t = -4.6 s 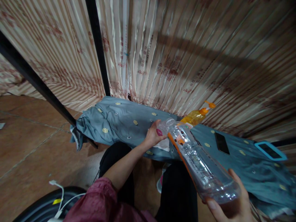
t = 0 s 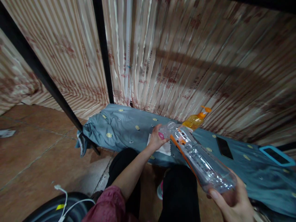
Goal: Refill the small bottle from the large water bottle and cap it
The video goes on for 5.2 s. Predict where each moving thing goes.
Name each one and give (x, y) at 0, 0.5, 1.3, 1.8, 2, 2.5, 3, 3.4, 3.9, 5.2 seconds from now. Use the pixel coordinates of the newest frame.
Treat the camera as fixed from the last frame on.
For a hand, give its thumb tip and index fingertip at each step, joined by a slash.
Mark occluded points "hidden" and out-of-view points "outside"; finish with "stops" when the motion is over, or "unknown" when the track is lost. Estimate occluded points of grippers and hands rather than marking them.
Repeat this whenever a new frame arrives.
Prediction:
right hand: (208, 180)/(224, 169) (205, 182)/(221, 169) (202, 185)/(218, 168) (201, 186)/(219, 168) (202, 183)/(219, 169) (199, 187)/(218, 169) stops

